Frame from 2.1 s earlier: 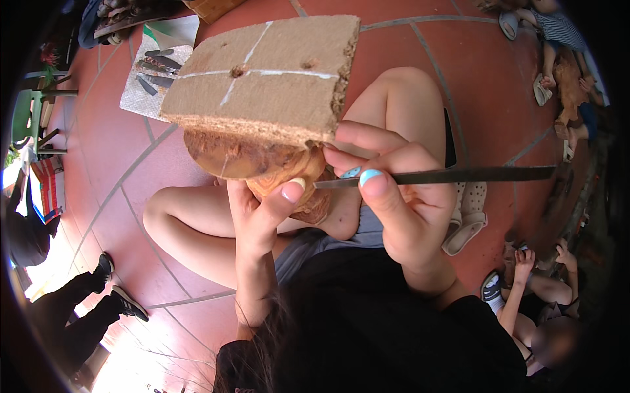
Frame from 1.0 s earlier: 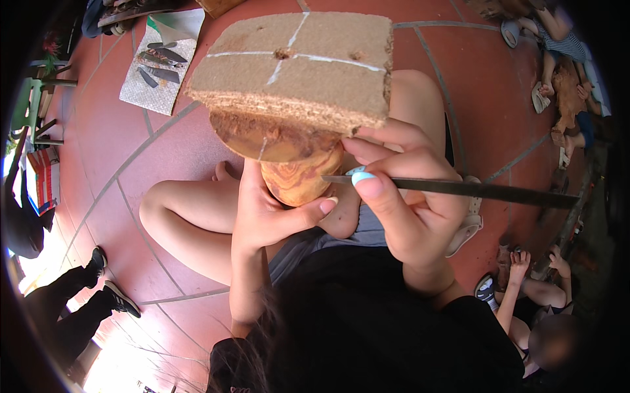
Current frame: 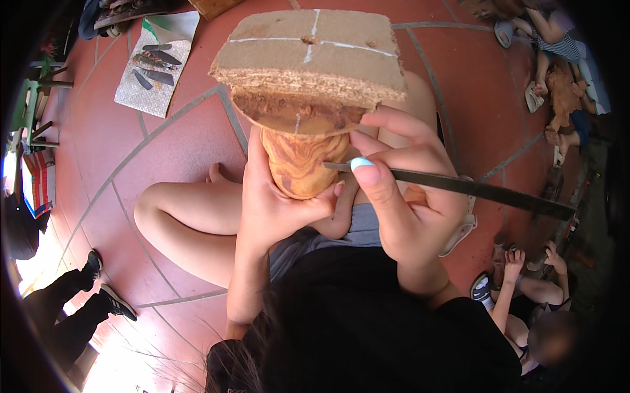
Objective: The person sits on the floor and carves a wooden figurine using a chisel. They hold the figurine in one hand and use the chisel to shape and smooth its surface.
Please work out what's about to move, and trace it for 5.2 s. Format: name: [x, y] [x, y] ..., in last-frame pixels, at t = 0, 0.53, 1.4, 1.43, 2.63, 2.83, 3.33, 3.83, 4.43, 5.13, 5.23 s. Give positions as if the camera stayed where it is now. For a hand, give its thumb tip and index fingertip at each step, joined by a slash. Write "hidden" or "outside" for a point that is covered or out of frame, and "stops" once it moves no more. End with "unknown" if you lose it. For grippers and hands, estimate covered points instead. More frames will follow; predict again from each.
carved wooden figurine with square board attached: [303, 142] [304, 138] [248, 160] [250, 160] [270, 158] [272, 158] [260, 159] [256, 158] [235, 159] [224, 168] [225, 170]
long flat metal chisel: [451, 184] [482, 158] [411, 186] [421, 197] [390, 237] [407, 226] [411, 225] [413, 242] [393, 229] [349, 239] [363, 257]
left hand: [339, 190]/[290, 114] [338, 187]/[293, 112] [322, 172]/[246, 140] [323, 173]/[247, 140] [343, 176]/[245, 134] [343, 177]/[246, 134] [334, 177]/[251, 139] [330, 180]/[246, 140] [304, 179]/[233, 142] [295, 187]/[235, 148] [296, 190]/[236, 149]
right hand: [372, 161]/[371, 144] [433, 127]/[423, 125] [340, 173]/[360, 151] [336, 175]/[355, 154] [329, 195]/[330, 183] [328, 192]/[336, 174] [320, 199]/[337, 185] [323, 201]/[342, 196] [305, 196]/[314, 186] [289, 211]/[297, 206] [294, 219]/[303, 212]

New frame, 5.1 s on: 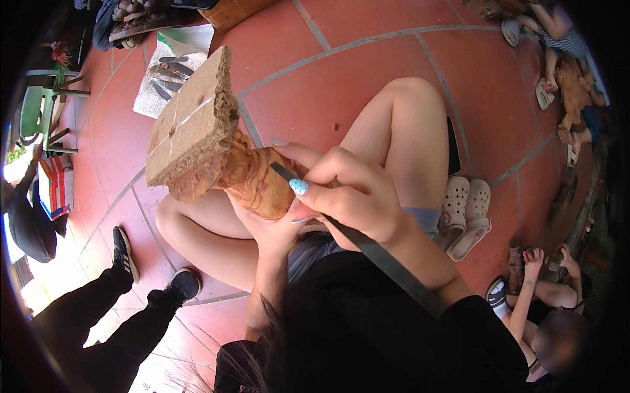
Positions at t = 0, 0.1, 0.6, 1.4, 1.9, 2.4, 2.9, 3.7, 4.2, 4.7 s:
carved wooden figurine with square board attached: [244, 174] [245, 176] [253, 170] [297, 170] [309, 167] [313, 155] [310, 148] [300, 139] [300, 133] [311, 128]
long flat metal chisel: [359, 239] [372, 255] [383, 248] [428, 260] [414, 260] [425, 240] [416, 275] [430, 181] [403, 180] [398, 187]
left hand: [311, 192]/[254, 156] [311, 194]/[254, 157] [319, 186]/[250, 156] [359, 192]/[271, 145] [362, 184]/[283, 147] [354, 176]/[283, 145] [350, 166]/[284, 139] [286, 154]/[304, 115] [292, 168]/[299, 111] [350, 172]/[308, 109]
right hand: [304, 213]/[311, 208] [308, 220]/[317, 214] [313, 214]/[324, 203] [351, 215]/[366, 205] [342, 205]/[357, 192] [339, 206]/[357, 194] [339, 227]/[355, 211] [378, 172]/[377, 157] [357, 181]/[360, 158] [354, 168]/[364, 156]

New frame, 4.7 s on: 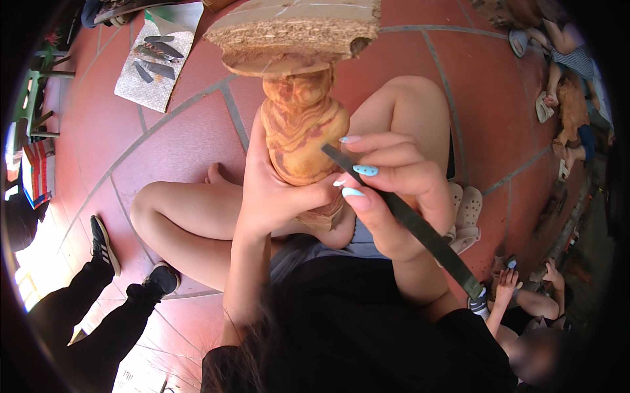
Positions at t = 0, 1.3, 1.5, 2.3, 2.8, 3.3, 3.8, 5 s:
carved wooden figurine with square board attached: [303, 128] [329, 121] [325, 120] [295, 127] [283, 138] [263, 144] [252, 154] [217, 196]
long flat metal chisel: [406, 214] [417, 243] [421, 244] [408, 235] [405, 243] [388, 236] [377, 238] [327, 207]
left hand: [346, 184]/[301, 103] [377, 162]/[294, 116] [377, 160]/[291, 114] [356, 172]/[280, 116] [347, 188]/[273, 125] [324, 195]/[265, 128] [306, 204]/[268, 144] [190, 215]/[197, 163]
right hand: [353, 185]/[369, 173] [376, 191]/[390, 193] [369, 198]/[385, 198] [352, 195]/[365, 197] [342, 199]/[356, 203] [323, 202]/[339, 203] [311, 211]/[326, 211] [254, 209]/[256, 193]

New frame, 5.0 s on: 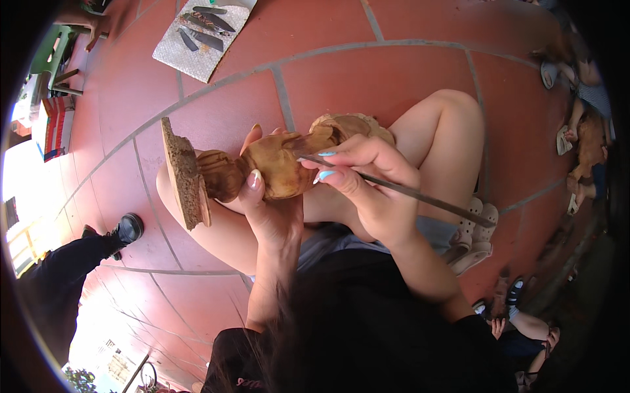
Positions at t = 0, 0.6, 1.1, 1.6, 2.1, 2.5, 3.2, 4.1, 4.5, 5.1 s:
carved wooden figurine with square board attached: [276, 165] [278, 182] [278, 180] [279, 175] [280, 175] [278, 177] [286, 203] [296, 210] [285, 217] [257, 203]
long flat metal chisel: [399, 188] [385, 256] [377, 267] [368, 265] [386, 252] [377, 255] [386, 183] [401, 153] [391, 151] [343, 166]
left hand: [249, 178]/[254, 130] [246, 223]/[269, 142] [253, 225]/[272, 141] [259, 222]/[271, 137] [257, 219]/[270, 136] [264, 212]/[270, 142] [282, 242]/[286, 178] [287, 246]/[306, 210] [271, 239]/[287, 196] [255, 232]/[253, 189]
right hand: [325, 181]/[330, 166] [313, 235]/[324, 215] [319, 233]/[327, 222] [325, 224]/[329, 218] [331, 223]/[332, 216] [322, 229]/[331, 215] [343, 184]/[330, 170] [356, 154]/[337, 152] [354, 167]/[336, 168] [286, 186]/[289, 181]

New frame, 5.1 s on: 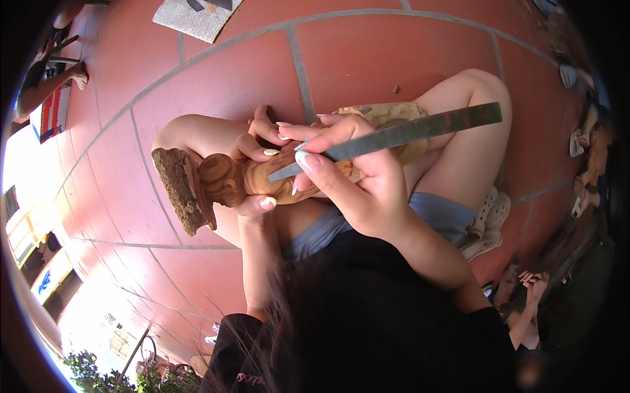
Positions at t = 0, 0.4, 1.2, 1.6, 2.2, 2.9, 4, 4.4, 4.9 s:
carved wooden figurine with square board attached: [271, 177] [272, 170] [280, 164] [285, 162] [288, 160] [272, 161] [269, 160] [266, 163] [274, 168]
long flat metal chisel: [386, 139] [393, 129] [479, 91] [487, 120] [468, 100] [383, 124] [384, 119] [371, 108] [389, 109]
left hand: [267, 210]/[267, 160] [271, 199]/[264, 156] [269, 197]/[268, 161] [268, 194]/[264, 153] [273, 193]/[265, 147] [280, 195]/[265, 146] [276, 192]/[260, 128] [278, 197]/[261, 131] [284, 203]/[263, 127]
right hand: [313, 158]/[317, 152] [309, 154]/[313, 144] [502, 104]/[473, 32] [480, 113]/[452, 100] [436, 94]/[414, 100] [315, 157]/[323, 141] [304, 137]/[322, 154] [296, 139]/[320, 161] [299, 143]/[310, 149]

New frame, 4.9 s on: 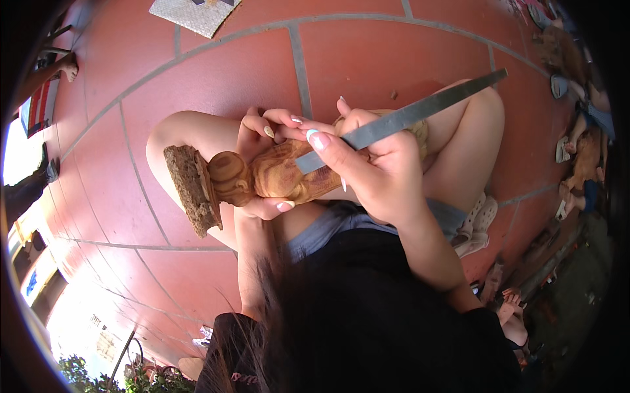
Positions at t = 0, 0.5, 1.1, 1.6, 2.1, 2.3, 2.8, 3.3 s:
carved wooden figurine with square board attached: [281, 172] [280, 175] [283, 173] [276, 170] [271, 152] stops
long flat metal chisel: [402, 119] [406, 121] [415, 118] [400, 134] [390, 121] [377, 103] [380, 100] [393, 100]
left hand: [291, 207]/[269, 129] [292, 212]/[271, 126] [294, 211]/[273, 123] [270, 211]/[274, 126] [217, 181]/[284, 109] [214, 176]/[282, 109] [218, 180]/[282, 111] [225, 185]/[284, 111]
right hand: [312, 149]/[321, 154] [316, 146]/[340, 170] [322, 147]/[329, 153] [313, 154]/[326, 153] [301, 139]/[316, 150] [289, 129]/[304, 140] [296, 124]/[306, 135] [299, 124]/[306, 133]

